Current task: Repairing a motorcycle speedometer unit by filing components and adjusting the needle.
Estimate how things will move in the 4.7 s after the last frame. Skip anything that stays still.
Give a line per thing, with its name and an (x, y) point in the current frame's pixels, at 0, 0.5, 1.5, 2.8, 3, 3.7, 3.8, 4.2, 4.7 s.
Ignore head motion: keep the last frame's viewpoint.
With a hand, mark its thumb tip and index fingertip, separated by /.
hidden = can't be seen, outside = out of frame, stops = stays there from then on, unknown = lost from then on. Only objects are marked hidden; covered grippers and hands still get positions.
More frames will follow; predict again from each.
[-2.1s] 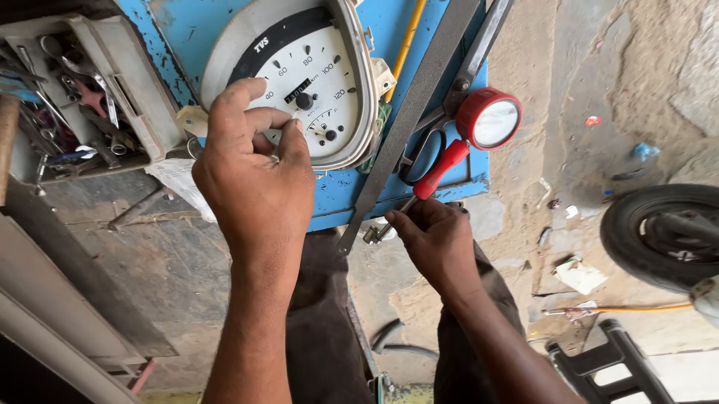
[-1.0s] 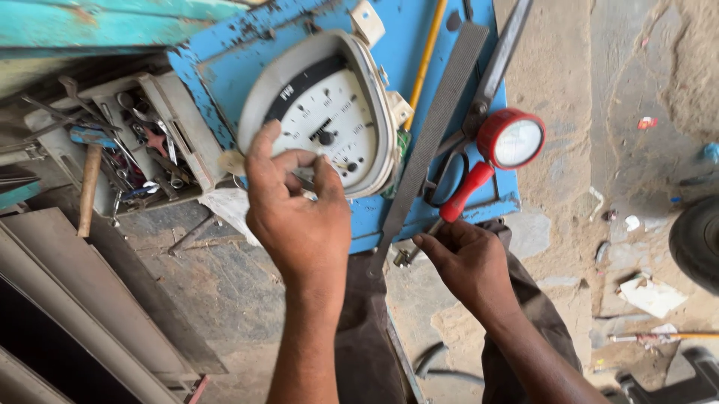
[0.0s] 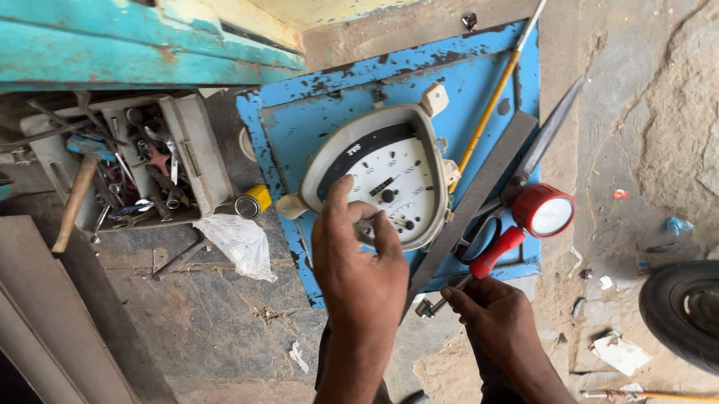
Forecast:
small speedometer needle: hidden hidden (397, 203) (392, 206) (393, 206) (392, 204) (392, 204) (395, 206) (443, 319)
left hand: (382, 218)/(348, 178) (394, 215)/(363, 173) (395, 215)/(368, 175) (393, 213)/(367, 172) (393, 213)/(369, 171) (391, 211)/(369, 172) (390, 211)/(370, 173) (395, 214)/(375, 178) (433, 324)/(423, 305)
right hand: (447, 291)/(454, 298) (455, 288)/(464, 297) (459, 285)/(470, 288) (455, 284)/(470, 292) (456, 284)/(470, 290) (455, 283)/(471, 297) (454, 283)/(471, 298) (457, 284)/(476, 300) (472, 323)/(468, 310)

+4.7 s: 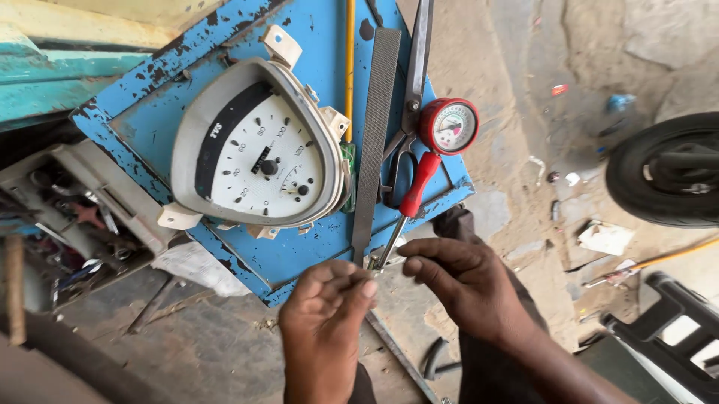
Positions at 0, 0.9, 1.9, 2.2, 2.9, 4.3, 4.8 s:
flat metal file: (372, 154) (369, 146) (384, 225) (382, 222) stops
small speedometer needle: (376, 272) (416, 305) (372, 260) (369, 258) (366, 257) (365, 207) (366, 202)
left hand: (366, 281)/(352, 265) (351, 275)/(343, 262) (373, 339)/(363, 309) (369, 333)/(359, 307) (369, 332)/(358, 307) (369, 323)/(355, 300) (365, 321)/(358, 295)
right hand: (415, 265)/(411, 254) (434, 304)/(426, 300) (377, 263)/(372, 254) (374, 263)/(366, 249) (373, 265)/(369, 250) (372, 207)/(369, 198) (371, 208)/(367, 192)

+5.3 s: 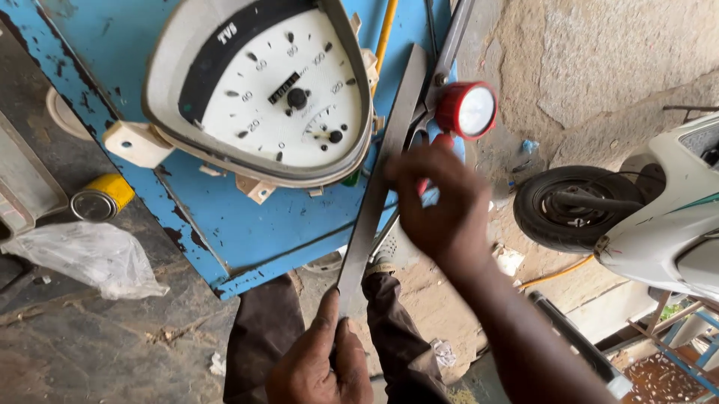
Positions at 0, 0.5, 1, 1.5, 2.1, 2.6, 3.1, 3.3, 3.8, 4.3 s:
small speedometer needle: hidden hidden hidden (383, 182) (381, 180) (384, 180) (391, 188) (421, 214) (468, 269) (432, 219)
left hand: (343, 328)/(328, 296) (342, 329)/(326, 297) (336, 321)/(320, 289) (331, 327)/(316, 295) (338, 327)/(326, 294) (339, 328)/(324, 295) (339, 327)/(323, 296) (339, 329)/(321, 297) (337, 334)/(315, 301) (338, 335)/(314, 303)
right hand: (391, 178)/(393, 175) (385, 180)/(389, 180) (382, 177)/(388, 175) (401, 172)/(391, 157) (396, 186)/(385, 171) (386, 196)/(388, 167) (388, 200)/(399, 186) (424, 218)/(430, 214) (496, 271)/(497, 269) (450, 224)/(450, 224)

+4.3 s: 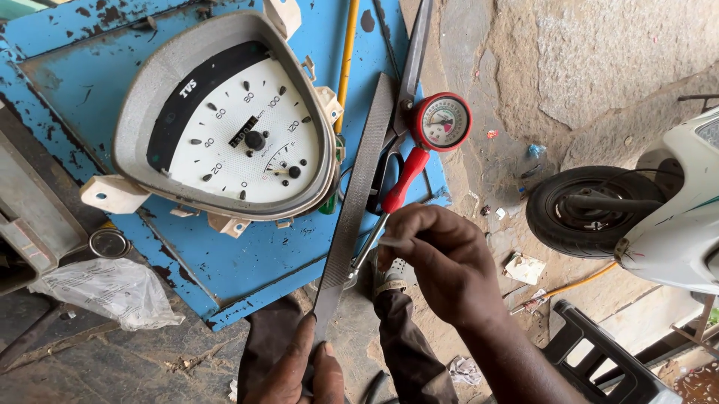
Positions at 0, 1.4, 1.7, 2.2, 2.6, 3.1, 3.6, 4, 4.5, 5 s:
flat metal file: (349, 220) (357, 186) (357, 186) (357, 186) (357, 186) (357, 186) (352, 201) (358, 221) (358, 214) (363, 216)
small speedometer needle: (391, 241) (402, 288) (410, 309) (430, 312) (433, 316) (405, 281) (379, 248) (359, 224) hidden hidden
left hand: (330, 353)/(304, 323) (335, 304)/(331, 284) (405, 316)/(408, 299) (423, 315)/(418, 309) (422, 318)/(427, 318) (342, 312)/(333, 289) (328, 280)/(325, 271) (345, 307)/(335, 287) (339, 312)/(331, 289) (345, 318)/(341, 298)
right hand: (408, 245)/(408, 245) (424, 289)/(423, 287) (428, 307)/(429, 304) (445, 316)/(433, 311) (456, 318)/(441, 308) (401, 248)/(395, 249) (357, 207)/(356, 199) (367, 227)/(369, 213) (364, 218)/(363, 217) (371, 212)/(375, 206)

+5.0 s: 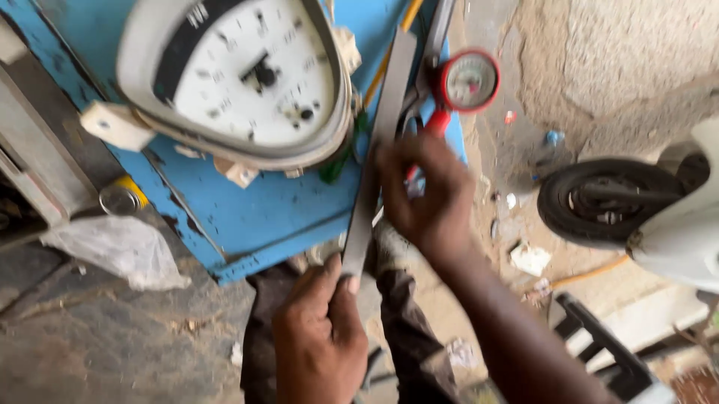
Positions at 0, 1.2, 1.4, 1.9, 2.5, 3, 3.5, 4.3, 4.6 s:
flat metal file: (371, 182) (378, 200) (376, 199) (379, 192) (379, 199) (381, 203) (384, 210) (386, 203) (387, 193)
left hand: (348, 287)/(345, 268) (351, 287)/(344, 262) (353, 287)/(342, 264) (360, 277)/(349, 257) (370, 293)/(367, 274) (367, 295)/(368, 274) (367, 301)/(376, 280) (366, 286)/(356, 262) (366, 289)/(360, 268)
right hand: (379, 178)/(384, 171) (383, 171)/(385, 170) (388, 177)/(387, 171) (382, 179)/(385, 165) (390, 176)/(399, 171) (397, 174)/(393, 183) (396, 194)/(390, 196) (392, 184)/(396, 173) (396, 168)/(396, 162)

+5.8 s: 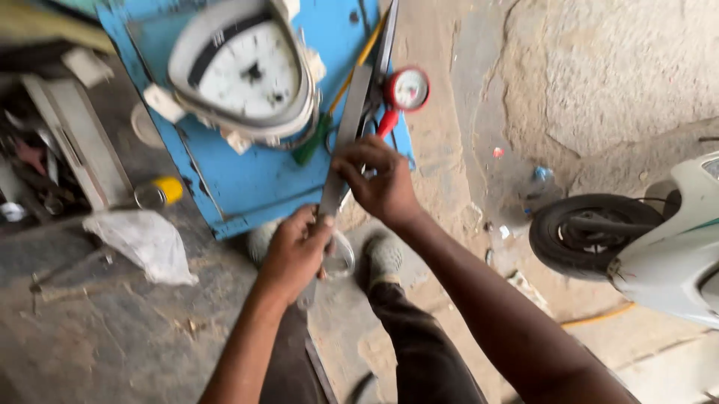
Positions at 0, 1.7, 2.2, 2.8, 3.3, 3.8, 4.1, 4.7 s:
flat metal file: (335, 185) hidden hidden (331, 167) (319, 148) (299, 169) stops
small speedometer needle: hidden hidden (338, 158) (355, 144) (361, 164) (331, 197) (324, 206) (320, 212)
right hand: (339, 160)/(340, 153) (332, 151)/(337, 150) (338, 149)/(339, 142) (359, 143)/(352, 137) (364, 150)/(360, 149) (339, 188)/(336, 182) (337, 209)/(332, 195) (338, 215)/(327, 203)

